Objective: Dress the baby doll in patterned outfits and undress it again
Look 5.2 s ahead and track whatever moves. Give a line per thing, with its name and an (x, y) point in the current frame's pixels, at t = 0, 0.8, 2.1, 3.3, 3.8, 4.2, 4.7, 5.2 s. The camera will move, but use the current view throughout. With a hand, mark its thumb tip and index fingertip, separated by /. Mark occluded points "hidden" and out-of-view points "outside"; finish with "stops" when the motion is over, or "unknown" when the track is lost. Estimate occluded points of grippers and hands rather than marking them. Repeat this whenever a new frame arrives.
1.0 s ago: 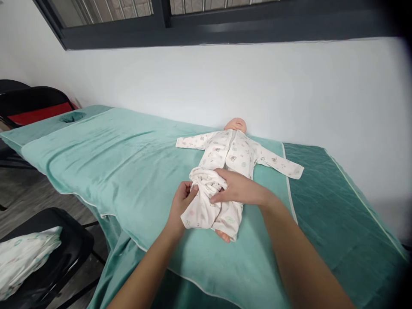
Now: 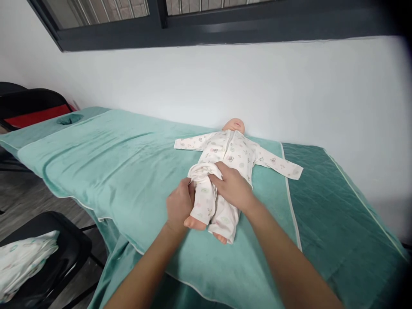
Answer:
white patterned baby pants: (212, 203) (214, 205) (212, 198) (210, 200) (211, 211) (210, 204) (213, 202) (216, 197)
white patterned baby shirt: (230, 152) (230, 152) (234, 147) (261, 156) stops
left hand: (192, 184)/(189, 182) (191, 184)/(193, 178) (176, 150)/(177, 154) (201, 173)/(203, 171) (197, 194)/(201, 189) (192, 173)/(191, 174) (206, 177)/(207, 178) (198, 161)/(194, 164)
right hand: (212, 174)/(213, 175) (211, 183)/(209, 180) (229, 162)/(231, 165) (230, 176)/(229, 179) (212, 203)/(215, 196) (217, 192)/(224, 193) (221, 165)/(225, 173) (236, 168)/(237, 172)

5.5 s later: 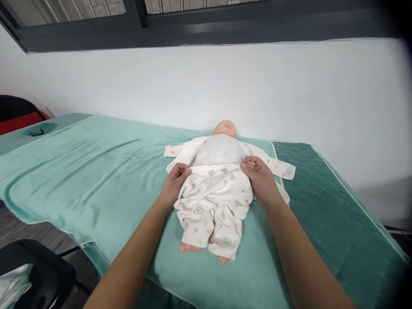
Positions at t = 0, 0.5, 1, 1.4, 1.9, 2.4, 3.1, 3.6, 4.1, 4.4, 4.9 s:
left hand: (191, 169)/(188, 173) (188, 167)/(185, 171) (189, 168)/(187, 172) (193, 169)/(194, 169) (200, 157)/(201, 155) (196, 159)/(197, 158) (199, 160)/(201, 158) (204, 160)/(205, 156) (204, 160)/(207, 155) (203, 167)/(209, 158) (202, 176)/(211, 160)
right hand: (241, 165)/(243, 164) (233, 183)/(236, 185) (236, 182)/(242, 188) (229, 170)/(233, 177) (227, 174)/(237, 183) (238, 188)/(240, 190) (241, 168)/(241, 168) (240, 172)/(242, 164) (241, 170)/(243, 164) (247, 168)/(246, 166) (243, 173)/(245, 174)

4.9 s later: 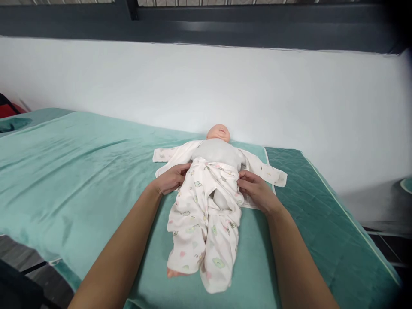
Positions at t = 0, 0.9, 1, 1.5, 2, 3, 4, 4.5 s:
left hand: (193, 184)/(203, 167) (200, 172)/(204, 162) (200, 172)/(204, 161) (197, 180)/(204, 167) (199, 177)/(204, 167) (204, 171)/(204, 164) stops
right hand: (237, 182)/(239, 182) (236, 178)/(242, 175) (235, 178)/(240, 172) (237, 184)/(237, 179) (236, 181)/(242, 184) (232, 176)/(235, 175) (231, 175)/(230, 172) (236, 175)/(236, 173)

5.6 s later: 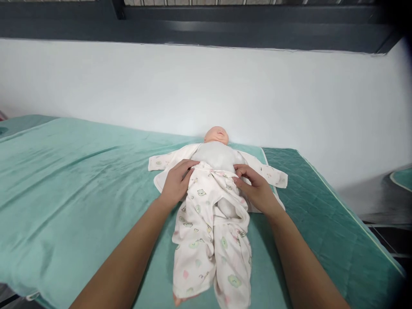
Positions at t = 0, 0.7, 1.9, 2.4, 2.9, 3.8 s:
white patterned baby pants: (212, 227) (214, 212) (218, 205) (218, 207) (214, 206) (207, 202)
left hand: (193, 169)/(200, 166) (205, 155)/(200, 158) (203, 142)/(201, 144) (195, 157)/(202, 151) (193, 171)/(198, 166) (197, 174)/(202, 163)
right hand: (234, 181)/(238, 182) (230, 157)/(232, 160) (227, 146)/(230, 150) (234, 160)/(230, 155) (234, 167)/(229, 168) (228, 168)/(223, 166)

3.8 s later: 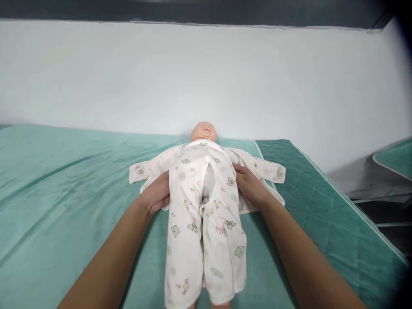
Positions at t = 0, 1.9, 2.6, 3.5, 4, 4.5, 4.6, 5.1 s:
left hand: (189, 184)/(194, 169) (195, 184)/(198, 176) (191, 171)/(196, 173) (181, 167)/(188, 169) (176, 166)/(178, 162) (177, 162)/(178, 168) (171, 160)/(174, 162) (171, 151)/(177, 156)
right hand: (225, 172)/(219, 169) (224, 182)/(220, 173) (224, 177)/(219, 170) (224, 174)/(219, 168) (231, 162)/(229, 160) (230, 161)/(224, 157) (230, 161)/(224, 158) (228, 156)/(224, 155)

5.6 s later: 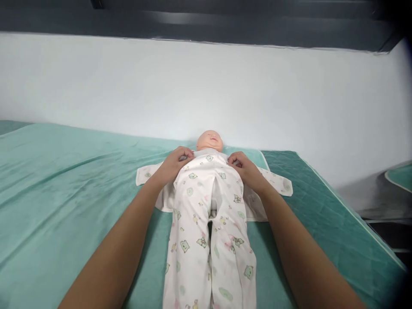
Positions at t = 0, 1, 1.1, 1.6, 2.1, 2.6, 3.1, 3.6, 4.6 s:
white patterned baby pants: (210, 221) (211, 223) (210, 226) (205, 236) (203, 258) (209, 233) (206, 256) (204, 264) (210, 234)
left hand: (195, 158)/(193, 161) (190, 165)/(198, 155) (187, 169)/(194, 157) (171, 194)/(179, 182) (172, 194)/(180, 180) (177, 195)/(182, 192) (177, 194)/(181, 190) (177, 194)/(181, 190) (192, 232)/(199, 212)
right hand: (227, 163)/(230, 166) (235, 171)/(233, 167) (243, 190)/(240, 181) outside outside outside/(244, 300) outside (217, 291)/(204, 260) (233, 221)/(225, 216)

